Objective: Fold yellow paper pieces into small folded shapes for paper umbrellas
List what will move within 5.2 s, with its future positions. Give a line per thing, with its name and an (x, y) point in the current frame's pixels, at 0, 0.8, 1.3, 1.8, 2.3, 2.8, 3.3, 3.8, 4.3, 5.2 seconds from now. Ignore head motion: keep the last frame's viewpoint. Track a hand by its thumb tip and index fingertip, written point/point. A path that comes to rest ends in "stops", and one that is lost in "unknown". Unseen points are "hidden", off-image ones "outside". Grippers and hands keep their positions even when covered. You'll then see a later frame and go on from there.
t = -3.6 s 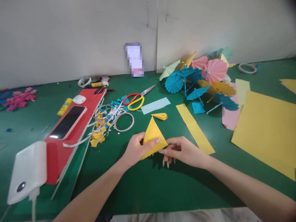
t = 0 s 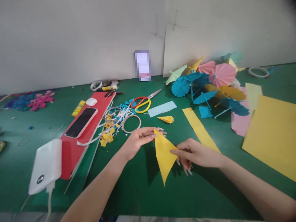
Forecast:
yellow folded paper triangle: (165, 155) (165, 156) (165, 157) (165, 157) (163, 143) (166, 145) (168, 143) (168, 140) (168, 139) (169, 138)
left hand: (157, 136)/(162, 129) (155, 133)/(157, 127) (148, 125)/(151, 119) (156, 133)/(158, 127) (165, 141)/(166, 145) (171, 146)/(167, 151) (168, 144)/(166, 154) (169, 143)/(168, 155) (172, 146)/(170, 153) (173, 148)/(168, 157)
right hand: (171, 153)/(183, 164) (171, 155)/(184, 165) (170, 156)/(182, 166) (170, 155)/(182, 165) (171, 144)/(172, 148) (174, 140)/(172, 137) (175, 138)/(177, 140) (177, 136)/(178, 138) (178, 135)/(178, 137) (179, 132)/(180, 137)

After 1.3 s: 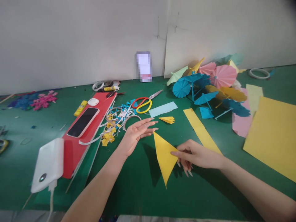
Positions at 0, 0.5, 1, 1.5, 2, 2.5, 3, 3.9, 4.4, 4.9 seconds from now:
yellow folded paper triangle: (166, 157) (166, 157) (164, 144) (167, 145) (169, 144) (169, 140) (170, 139) stops
left hand: (149, 125)/(152, 119) (157, 133)/(159, 127) (166, 142)/(167, 145) (172, 146)/(168, 151) (169, 144)/(167, 154) (170, 143)/(169, 155) (173, 146)/(171, 154) (174, 148)/(169, 157) (175, 153)/(170, 160) (176, 157)/(170, 162)
right hand: (171, 156)/(183, 167) (171, 155)/(183, 166) (172, 144)/(173, 148) (175, 140)/(173, 137) (176, 138)/(178, 141) (178, 136)/(179, 138) (179, 135)/(179, 138) (180, 132)/(181, 137) stops

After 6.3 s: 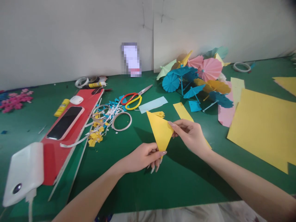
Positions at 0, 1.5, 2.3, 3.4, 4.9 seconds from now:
yellow folded paper triangle: (161, 131) (161, 130) (147, 140) (153, 163) (153, 162)
left hand: (167, 153)/(160, 160) (161, 142)/(160, 150) (137, 122)/(127, 108) (161, 148)/(157, 157) (160, 147)/(154, 157)
right hand: (169, 125)/(170, 128) (170, 123)/(171, 128) (162, 145)/(173, 156) (163, 145)/(164, 150) (176, 124)/(171, 144)

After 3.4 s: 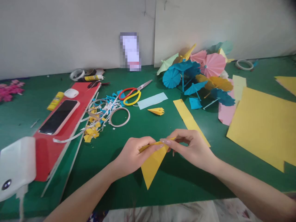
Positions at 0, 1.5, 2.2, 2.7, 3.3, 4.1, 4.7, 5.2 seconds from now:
yellow folded paper triangle: (151, 160) (151, 159) (152, 159) (152, 159) (152, 158) (153, 159) (153, 155) (156, 148)
left hand: (159, 145)/(155, 154) (159, 144)/(153, 154) (159, 142)/(155, 150) (158, 141)/(154, 151) (158, 142)/(155, 150) (158, 141)/(155, 149) (158, 140)/(154, 149) (156, 139)/(155, 135)
right hand: (162, 142)/(163, 147) (177, 120)/(170, 141) (165, 137)/(167, 137) (166, 134)/(163, 133) (162, 137)/(165, 143) (163, 139)/(167, 147) (158, 146)/(163, 152) (159, 146)/(165, 153)

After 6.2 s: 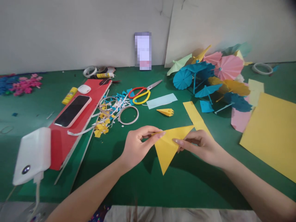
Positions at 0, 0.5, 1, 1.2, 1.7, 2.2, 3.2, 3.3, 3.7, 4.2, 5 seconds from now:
yellow folded paper triangle: (168, 145) (168, 146) (168, 146) (168, 149) (170, 150) (170, 149) (168, 148) (167, 147) (163, 142) (162, 141) (161, 140)
left hand: (162, 135)/(163, 134) (162, 135)/(162, 134) (162, 135)/(163, 134) (163, 135)/(164, 136) (163, 136)/(165, 136) (163, 137)/(164, 136) (164, 137)/(164, 136) (164, 135)/(164, 132) (159, 130)/(157, 126) (158, 130)/(157, 127) (155, 127)/(155, 127)
right hand: (174, 144)/(177, 153) (173, 144)/(177, 153) (173, 144)/(175, 151) (170, 147)/(166, 142) (174, 136)/(175, 141) (182, 131)/(183, 137) (184, 127)/(183, 130) (184, 128)/(183, 131) (187, 129)/(185, 125) (183, 131)/(184, 128) (180, 130)/(179, 128)

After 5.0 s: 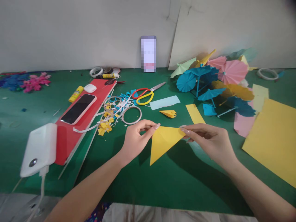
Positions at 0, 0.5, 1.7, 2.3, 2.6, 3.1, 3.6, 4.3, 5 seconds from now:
yellow folded paper triangle: (163, 140) (162, 141) (165, 137) (164, 146) stops
left hand: (158, 127)/(158, 128) (159, 129)/(163, 129) (160, 127)/(162, 125) (160, 135)/(168, 131) (162, 136)/(167, 138) (164, 139)/(180, 141) (163, 138)/(180, 141) (145, 155)/(169, 155) (160, 173)/(168, 149)
right hand: (183, 131)/(181, 130) (180, 134)/(177, 137) (184, 127)/(182, 127) (183, 137)/(174, 135) (182, 135)/(179, 136) (180, 135)/(181, 132) (181, 133)/(181, 128) (180, 134)/(180, 128) (179, 135)/(178, 130)

